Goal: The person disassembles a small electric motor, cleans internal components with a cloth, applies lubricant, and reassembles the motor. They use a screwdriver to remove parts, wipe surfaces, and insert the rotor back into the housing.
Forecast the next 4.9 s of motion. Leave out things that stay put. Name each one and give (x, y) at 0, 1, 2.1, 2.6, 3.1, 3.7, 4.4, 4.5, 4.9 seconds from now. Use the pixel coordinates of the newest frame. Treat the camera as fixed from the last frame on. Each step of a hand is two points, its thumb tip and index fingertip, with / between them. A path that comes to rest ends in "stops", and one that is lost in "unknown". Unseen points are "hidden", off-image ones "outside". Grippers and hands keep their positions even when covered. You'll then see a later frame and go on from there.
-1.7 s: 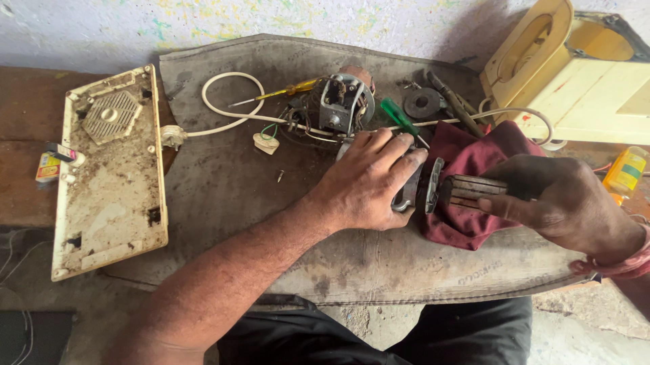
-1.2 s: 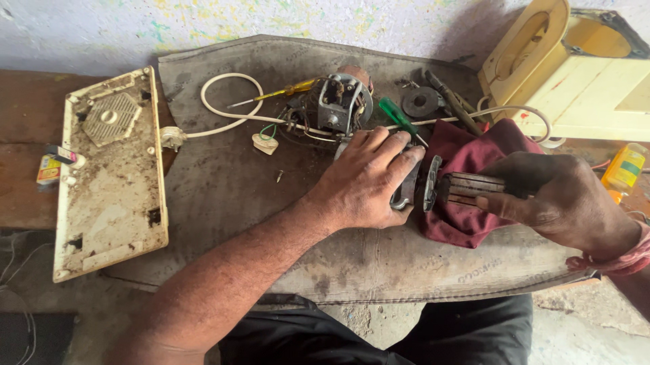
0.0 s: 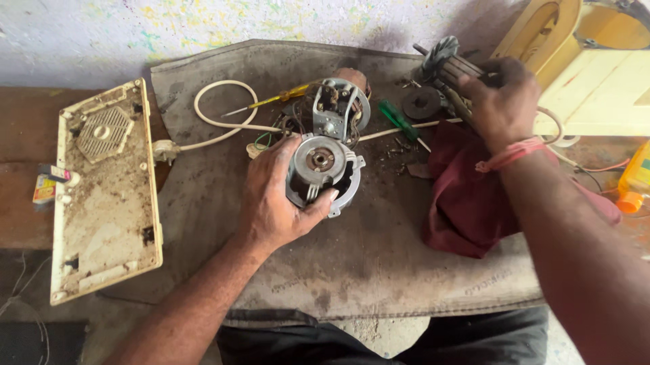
metal motor rotor with fan: (457, 69) (474, 82) stops
grey metal motor housing: (323, 174) (320, 161) (324, 167) (328, 171) (193, 60) (211, 97) (190, 87) stops
left hand: (329, 193)/(295, 137) (330, 194)/(297, 125) (262, 83)/(236, 44) (337, 183)/(322, 122) (220, 68)/(171, 12) (227, 57)/(196, 20) (365, 73)/(326, 69) (372, 84)/(338, 76) (375, 101)/(349, 91)
right hand: (468, 78)/(485, 66) (470, 107)/(490, 94) (478, 104)/(486, 95) (478, 101)/(485, 99) (481, 104)/(486, 98) (480, 101)/(484, 99) (477, 100)/(478, 100) stops

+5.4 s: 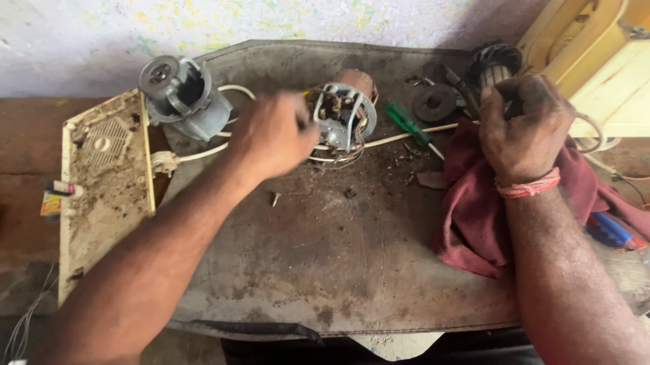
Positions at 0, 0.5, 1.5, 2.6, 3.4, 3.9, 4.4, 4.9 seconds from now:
yellow and blue grease pouch: hidden hidden (211, 161) (199, 182) (435, 136) (473, 75) (443, 102) (418, 104)
left hand: (309, 131)/(304, 132) (284, 190)/(289, 152) (293, 161)/(293, 157) (277, 188)/(243, 143) (405, 240)/(422, 236) (463, 58)/(458, 42) (439, 81)/(437, 67) (422, 80)/(421, 64)
right hand: (497, 95)/(503, 101) (504, 102)/(504, 101) (506, 98)/(507, 101) (507, 101)/(508, 104) (483, 119)/(469, 107) (484, 38)/(481, 25) (463, 63)/(461, 64) (443, 78)/(432, 63)

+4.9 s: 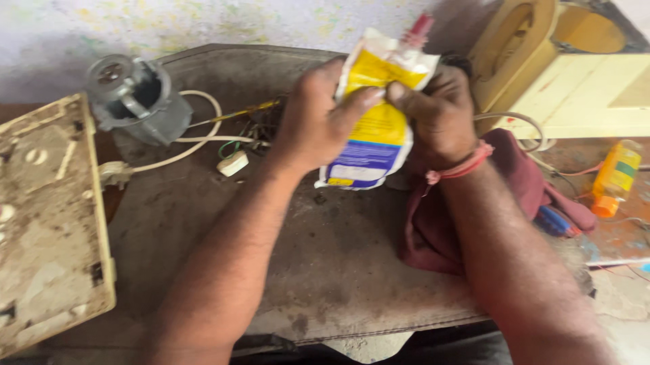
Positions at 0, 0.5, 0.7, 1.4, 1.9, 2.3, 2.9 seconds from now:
yellow and blue grease pouch: (374, 114) (294, 83) (325, 97) (372, 135) stops
blue and red handled screwdriver: (556, 221) (556, 221) (556, 221) (556, 221) (556, 221) (556, 221) (600, 252)
left hand: (377, 91)/(374, 77) (271, 36)/(274, 19) (309, 61)/(318, 48) (380, 102)/(386, 87) (373, 95)/(380, 85) (368, 92)/(377, 83) (373, 100)/(380, 89)
right hand: (394, 91)/(385, 76) (529, 32)/(454, 52) (485, 49)/(428, 56) (391, 104)/(394, 73) (383, 88)/(395, 50) (574, 190)/(585, 192) (588, 268)/(607, 238)

